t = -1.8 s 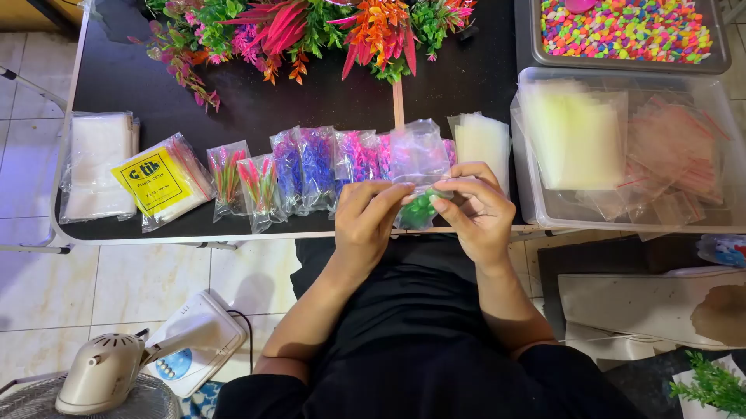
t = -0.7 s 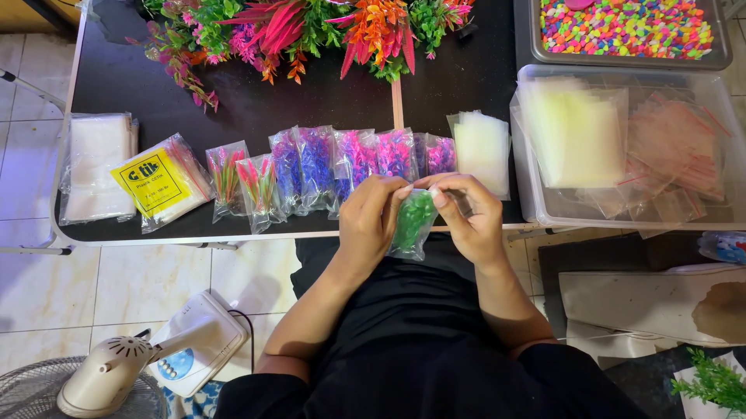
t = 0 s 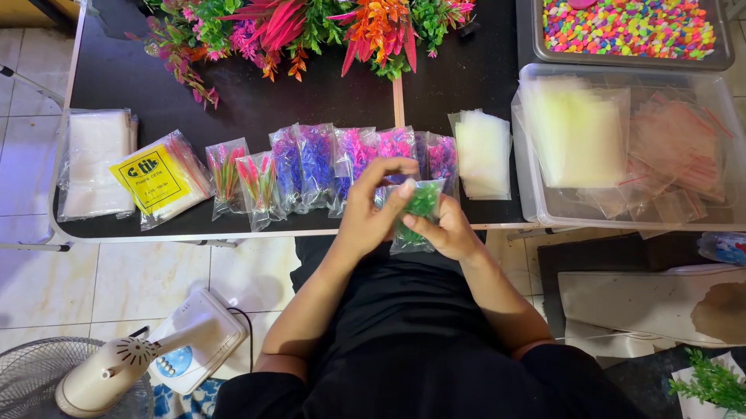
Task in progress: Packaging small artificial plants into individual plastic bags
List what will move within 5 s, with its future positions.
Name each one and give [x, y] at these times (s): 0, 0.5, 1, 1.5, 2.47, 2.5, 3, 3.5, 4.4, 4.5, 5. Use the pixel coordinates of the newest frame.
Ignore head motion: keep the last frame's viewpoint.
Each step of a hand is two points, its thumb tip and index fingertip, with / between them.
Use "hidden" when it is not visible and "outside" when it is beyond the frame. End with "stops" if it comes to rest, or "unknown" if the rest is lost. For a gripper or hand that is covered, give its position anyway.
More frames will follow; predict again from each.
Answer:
green artificial plant in clear bag: [420, 211] [415, 209] [416, 210] [417, 209] [418, 208] [418, 208] [419, 210] [413, 199] stops
left hand: [413, 182]/[415, 163] [431, 195]/[436, 177] [428, 194]/[433, 178] [427, 193]/[435, 181] [430, 194]/[435, 182] [432, 195]/[436, 182] [434, 201]/[438, 188] [413, 187]/[422, 166] [411, 193]/[418, 197] [434, 207]/[429, 204] [431, 202]/[427, 208]
right hand: [408, 219]/[403, 211] [399, 224]/[389, 224] [401, 222]/[390, 220] [401, 217]/[393, 218] [402, 214]/[401, 226] [403, 215]/[401, 226] [401, 231]/[395, 224] [403, 224]/[396, 220] [397, 229]/[401, 225] stops

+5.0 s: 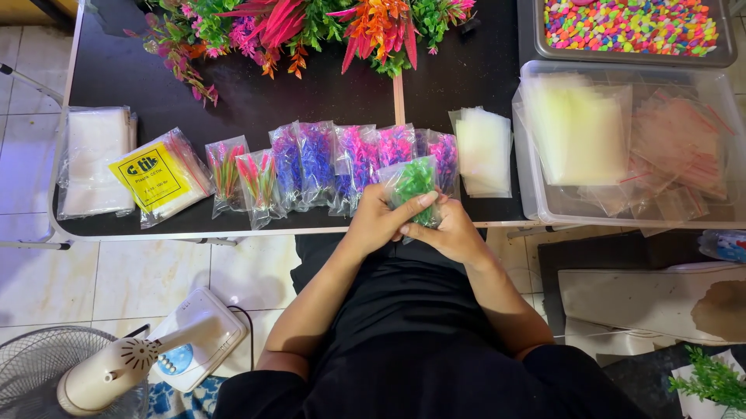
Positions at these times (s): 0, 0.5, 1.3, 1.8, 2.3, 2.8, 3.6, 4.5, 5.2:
green artificial plant in clear bag: [414, 192] [408, 192] [434, 214] [429, 211] [428, 201] [432, 196] [426, 183] [387, 186] [246, 173]
left hand: [430, 200]/[427, 206] [422, 198]/[419, 202] [444, 221]/[422, 233] [443, 220]/[431, 222] [444, 207]/[431, 213] [441, 217]/[422, 211] [419, 199]/[408, 177] [393, 183]/[385, 183] [251, 159]/[232, 167]
right hand: [397, 232]/[399, 221] [430, 204]/[427, 201] [422, 190]/[433, 175] [441, 177]/[436, 185] [427, 194]/[427, 180] [437, 180]/[437, 177] [425, 179]/[422, 168] [397, 213]/[410, 167] [469, 167]/[476, 153]

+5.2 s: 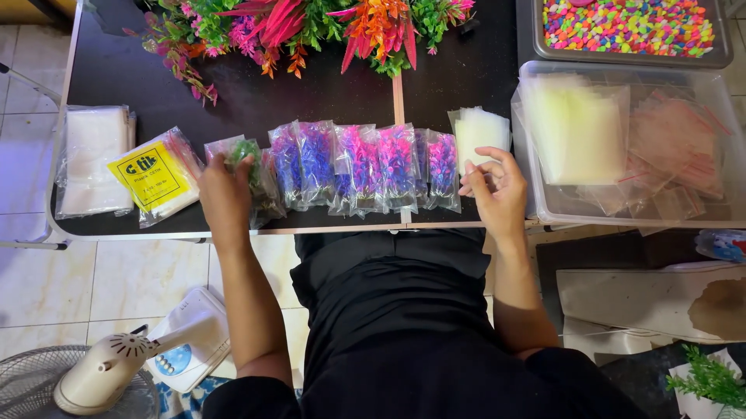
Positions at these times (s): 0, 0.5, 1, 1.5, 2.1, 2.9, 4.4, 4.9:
long clear plastic bag: hidden [484, 150] [483, 150] [490, 150] [509, 146] [482, 178] [411, 188] [392, 181]
left hand: [251, 158]/[232, 166] [265, 156]/[256, 146] [264, 161]/[257, 147] [262, 161]/[257, 146] [265, 152]/[247, 142] [448, 228]/[451, 208] [356, 211]/[356, 200] [321, 169]/[327, 168]
right hand: [470, 167]/[477, 153] [480, 165]/[482, 154] [470, 171]/[479, 164] [477, 176]/[492, 160] [486, 174]/[503, 156] [472, 194]/[496, 173] [516, 153]/[502, 148] [459, 178]/[463, 169]

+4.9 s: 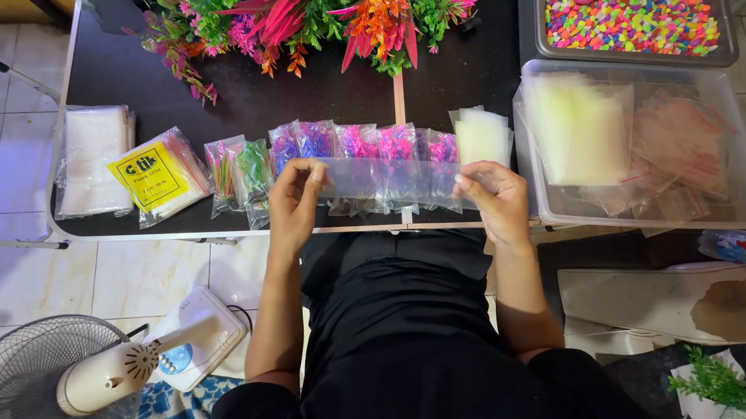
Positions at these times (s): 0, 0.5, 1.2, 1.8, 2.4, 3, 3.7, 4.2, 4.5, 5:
long clear plastic bag: [392, 180] [394, 179] [391, 179] [393, 184] [393, 187] [396, 186] [398, 193] [399, 199] [403, 196] [405, 202]
left hand: [320, 169]/[326, 168] [335, 178]/[328, 168] [330, 177]/[328, 172] [322, 172]/[320, 177] [320, 164]/[317, 177] [341, 189]/[340, 183] [349, 219]/[343, 212] [350, 213]/[349, 206] [346, 207]/[345, 187] [360, 224]/[350, 223]
right hand: [459, 178]/[464, 168] [463, 176]/[467, 169] [464, 183]/[460, 180] [468, 181]/[466, 182] [467, 180]/[466, 180] [469, 179]/[468, 180] [480, 177]/[481, 178] [480, 177]/[478, 186] [485, 177]/[476, 188] [488, 206]/[474, 173]

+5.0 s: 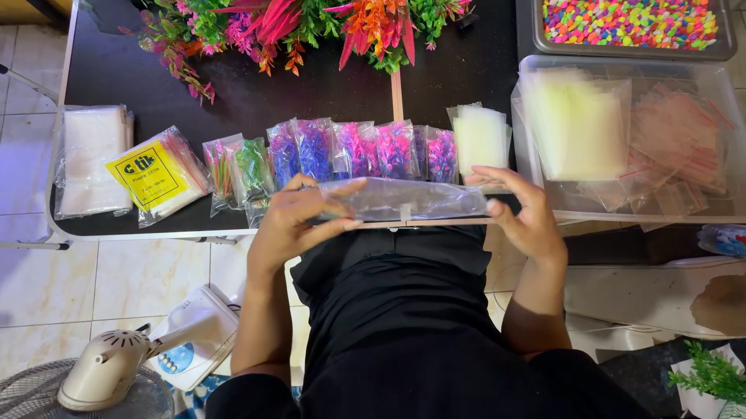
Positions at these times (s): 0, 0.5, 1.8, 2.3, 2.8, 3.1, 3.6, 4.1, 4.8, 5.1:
long clear plastic bag: [403, 200] [400, 222] [407, 217] [416, 215] [426, 212] [431, 213] [429, 207] [430, 209] [425, 197] [426, 190]
left hand: [358, 222]/[349, 222] [390, 241]/[365, 232] [405, 234]/[378, 222] [410, 229]/[393, 221] [424, 218]/[413, 211] [424, 221]/[413, 216] [426, 218]/[412, 215] [426, 223]/[408, 216] [420, 221]/[406, 208] [426, 217]/[405, 202]
right hand: [486, 204]/[472, 171] [401, 254]/[411, 216] [404, 250]/[402, 220] [407, 248]/[395, 203] [410, 241]/[406, 212] [417, 244]/[422, 219] [421, 240]/[424, 215] [421, 233]/[417, 213] [418, 227]/[425, 204] [423, 219]/[422, 196]

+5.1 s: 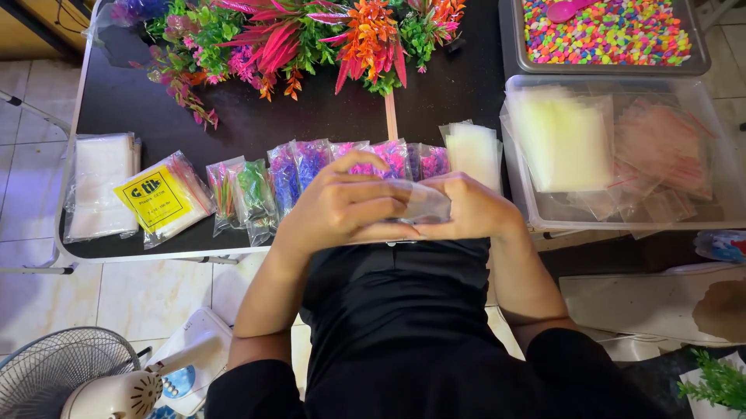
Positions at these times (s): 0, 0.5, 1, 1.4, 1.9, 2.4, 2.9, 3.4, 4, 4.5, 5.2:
long clear plastic bag: [421, 203] [514, 150] [512, 178] [503, 191] [499, 191] [451, 189] [446, 187] [454, 193] [453, 196] [449, 208] [452, 206]
pink and green spiky artificial plant: hidden hidden hidden [433, 25] [420, 3] [405, 23] [415, 39] [459, 82] [475, 98] [480, 115] [490, 133]
left hand: [420, 228]/[401, 214] [410, 83]/[402, 66] [438, 44]/[444, 31] [458, 40]/[451, 40] [440, 14]/outside [399, 12]/[399, 11] [446, 63]/[453, 6] [484, 117]/[501, 73] [496, 125]/[497, 125] [498, 147]/[508, 141] [502, 160]/[525, 135]
right hand: [420, 231]/[418, 209] [464, 172]/[485, 158] [476, 185]/[496, 173] [468, 204]/[483, 192] [457, 209]/[472, 191] [419, 220]/[432, 209] [422, 227]/[428, 190] [429, 231]/[432, 189] [432, 232]/[436, 218] [435, 250]/[439, 229] [439, 244]/[437, 221]

